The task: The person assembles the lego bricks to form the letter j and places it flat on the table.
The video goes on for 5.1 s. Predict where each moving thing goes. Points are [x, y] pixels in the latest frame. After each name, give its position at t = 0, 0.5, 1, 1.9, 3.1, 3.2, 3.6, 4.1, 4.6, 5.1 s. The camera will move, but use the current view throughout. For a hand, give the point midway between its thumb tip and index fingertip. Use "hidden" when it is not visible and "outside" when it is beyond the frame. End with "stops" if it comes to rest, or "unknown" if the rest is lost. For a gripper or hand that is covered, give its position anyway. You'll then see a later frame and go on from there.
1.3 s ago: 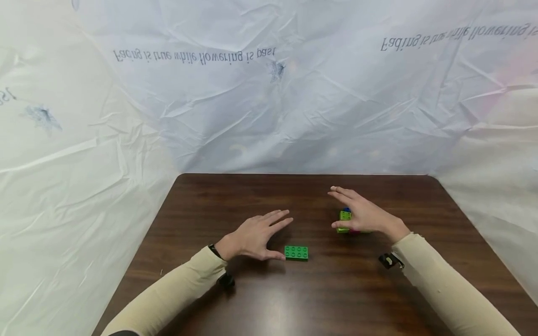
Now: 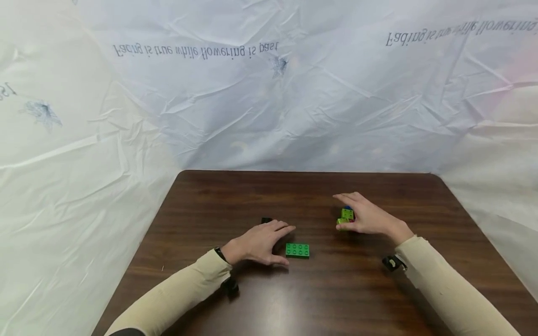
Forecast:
right hand: [338, 213] [340, 216] [341, 219] [342, 222] [341, 227] stops

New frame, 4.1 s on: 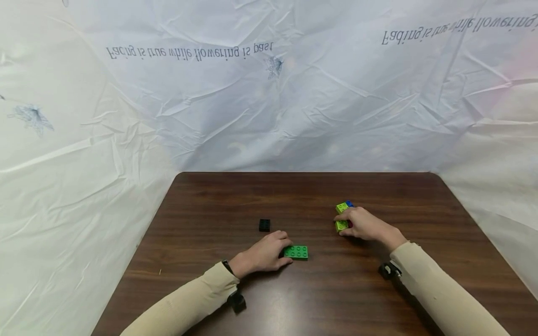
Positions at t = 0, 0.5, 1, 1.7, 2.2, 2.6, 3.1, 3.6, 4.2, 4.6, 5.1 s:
lime green square brick: [341, 226] [342, 225] [341, 225] [336, 226] [328, 227] [323, 230] [321, 233] [316, 239] [311, 244] stops
right hand: [340, 229] [340, 229] [340, 229] [333, 229] [326, 231] [321, 234] [318, 237] [313, 243] [308, 249] stops

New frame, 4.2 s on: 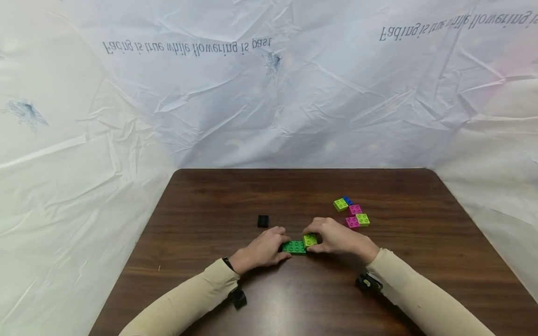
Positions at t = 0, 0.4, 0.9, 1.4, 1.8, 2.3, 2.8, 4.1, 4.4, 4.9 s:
left hand: [294, 251] [294, 252] [294, 252] [294, 252] [294, 252] [295, 251] [294, 252] [293, 251] [291, 246] [287, 235]

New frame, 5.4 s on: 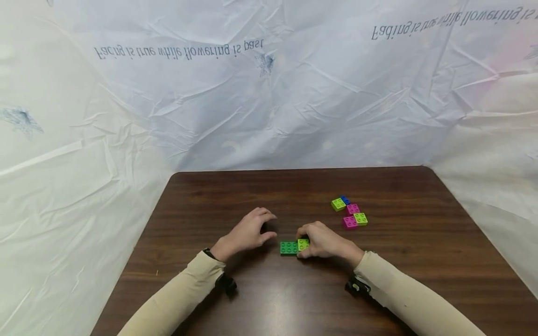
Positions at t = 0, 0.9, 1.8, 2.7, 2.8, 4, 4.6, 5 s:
left hand: [278, 228] [267, 219] [266, 222] stops

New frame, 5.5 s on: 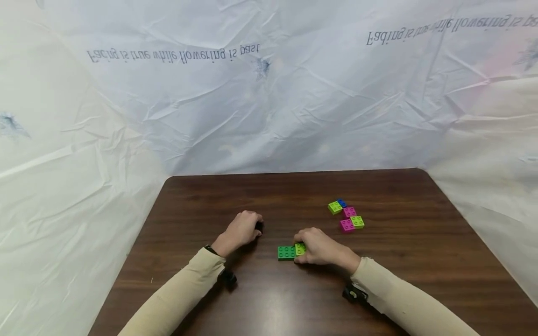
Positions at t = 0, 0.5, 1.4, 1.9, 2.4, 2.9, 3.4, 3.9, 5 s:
black square brick: [259, 227] [258, 226] [259, 227] [264, 230] [272, 240] [276, 246] stops
left hand: [263, 230] [262, 229] [265, 228] [272, 233] [281, 243] [286, 250] stops

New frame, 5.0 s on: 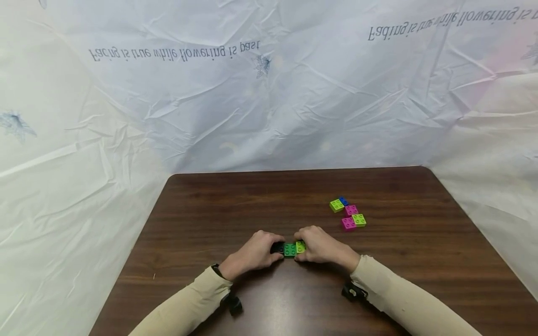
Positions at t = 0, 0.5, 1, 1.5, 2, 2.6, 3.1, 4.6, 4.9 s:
right hand: [296, 254] [296, 254] [295, 253] [294, 253] [295, 246] [313, 218] [324, 209] [332, 212] [333, 212]

